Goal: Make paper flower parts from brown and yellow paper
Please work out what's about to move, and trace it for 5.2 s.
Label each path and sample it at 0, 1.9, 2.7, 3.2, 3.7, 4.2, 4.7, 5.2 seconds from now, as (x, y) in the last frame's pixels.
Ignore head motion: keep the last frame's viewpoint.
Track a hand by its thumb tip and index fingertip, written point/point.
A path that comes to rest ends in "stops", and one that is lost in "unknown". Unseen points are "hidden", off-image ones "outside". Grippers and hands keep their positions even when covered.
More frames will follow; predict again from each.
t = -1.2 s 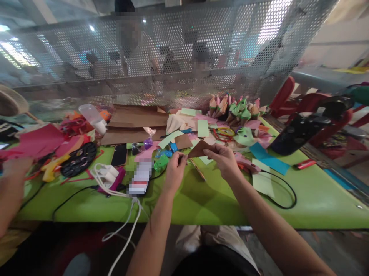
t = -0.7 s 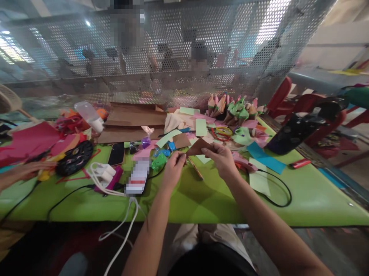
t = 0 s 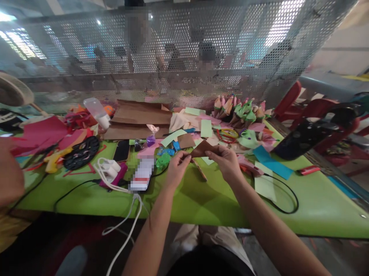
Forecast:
folded brown paper piece: (202, 150) (198, 154) (194, 151) (195, 152) (186, 149) (188, 150) (190, 152) (192, 153)
scissors with red and yellow handles: (224, 133) hidden hidden (211, 148) (221, 161) (218, 165) (220, 165) (223, 167)
left hand: (193, 156)/(192, 159) (196, 159)/(194, 168) (190, 156)/(191, 162) (192, 157)/(193, 159) (185, 151)/(184, 154) (188, 152)/(188, 153) (188, 154)/(189, 156) (189, 153)/(188, 159)

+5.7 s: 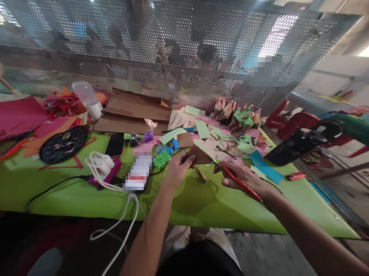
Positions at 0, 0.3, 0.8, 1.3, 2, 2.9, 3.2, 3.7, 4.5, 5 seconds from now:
folded brown paper piece: (199, 156) (200, 157) (200, 157) (201, 159) (202, 161) (189, 150) (189, 150) (190, 151) stops
scissors with red and yellow handles: (227, 171) (227, 171) (227, 172) (227, 172) (228, 161) (224, 161) (223, 165) (222, 166) (223, 167) (225, 168)
left hand: (197, 155)/(193, 162) (196, 157)/(193, 164) (198, 158)/(193, 164) (200, 160)/(196, 165) (201, 160)/(198, 166) (192, 152)/(190, 153) (193, 153)/(191, 153) (194, 154)/(192, 154) (193, 155)/(194, 154) (193, 155)/(194, 156)
right hand: (218, 181)/(216, 176) (218, 180)/(216, 176) (217, 181)/(215, 177) (215, 179)/(216, 177) (215, 166)/(218, 167) (211, 168)/(209, 159) (213, 169)/(207, 166) (212, 171)/(210, 170) (214, 173)/(210, 172) (214, 177)/(214, 173)

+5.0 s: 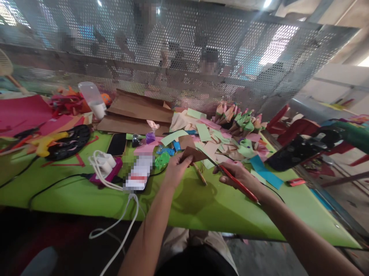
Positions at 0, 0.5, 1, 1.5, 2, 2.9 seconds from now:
scissors with red and yellow handles: (225, 171) (227, 171) (229, 173) (228, 173) (231, 139) (226, 137)
right hand: (215, 179)/(214, 176) (220, 182)/(216, 176) (219, 183)/(218, 177) (218, 183)/(218, 179) (228, 142)/(226, 134) (196, 148)/(196, 148)

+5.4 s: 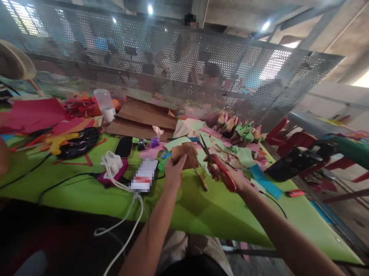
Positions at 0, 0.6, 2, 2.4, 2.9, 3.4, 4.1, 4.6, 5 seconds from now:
folded brown paper piece: (186, 154) (186, 155) (191, 159) (194, 161) (195, 163) (198, 165) (194, 157) (193, 155) (194, 154)
scissors with red and yellow handles: (216, 160) (210, 168) (219, 171) (223, 173) (225, 173) (228, 174) (226, 151) (225, 149) (229, 149)
left hand: (187, 155)/(183, 153) (187, 156)/(184, 154) (190, 155)/(189, 155) (193, 158)/(191, 158) (195, 159)/(194, 158) (198, 161)/(195, 160) (192, 160)/(192, 159) (193, 161)/(189, 159) (194, 162)/(191, 159)
right hand: (210, 166)/(204, 163) (200, 173)/(204, 172) (210, 178)/(210, 174) (215, 180)/(215, 175) (216, 179)/(216, 177) (220, 182)/(220, 178) (220, 156)/(221, 150) (221, 148)/(216, 140) (210, 163)/(203, 154)

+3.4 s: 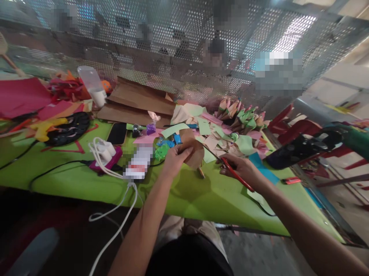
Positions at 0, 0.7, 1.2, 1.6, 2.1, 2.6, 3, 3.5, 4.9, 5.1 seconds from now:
folded brown paper piece: (194, 153) (190, 145) (189, 143) (191, 142) (193, 145) (201, 146) (200, 149) stops
scissors with red and yellow handles: (225, 163) (224, 139) stops
left hand: (194, 148)/(192, 148) (188, 147)/(188, 147) (189, 148)/(186, 147) (190, 150)/(187, 146) (195, 154)/(193, 149) (199, 151)/(201, 150) (195, 153)/(195, 143) (196, 154)/(198, 145) (198, 154)/(199, 147) (196, 154)/(198, 148)
right hand: (216, 170)/(217, 166) (218, 144)/(220, 138) (220, 135)/(215, 127) (207, 150)/(200, 141) (200, 154)/(198, 154) (204, 150)/(206, 153) (204, 148)/(202, 153) (205, 147)/(204, 149) (208, 148)/(208, 151) (208, 148)/(208, 150)

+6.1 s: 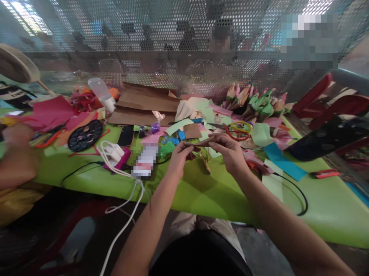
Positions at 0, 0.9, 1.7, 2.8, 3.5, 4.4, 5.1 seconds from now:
left hand: (195, 147)/(192, 148) (200, 147)/(199, 143) (197, 147)/(200, 146) (199, 148)/(201, 142) (196, 153)/(204, 141) (199, 147)/(197, 155) (198, 146)/(196, 153)
right hand: (209, 143)/(213, 147) (212, 142)/(212, 143) (211, 145)/(210, 144) (206, 144)/(210, 146) (205, 142)/(205, 147) (210, 140)/(210, 145) (213, 139)/(215, 144)

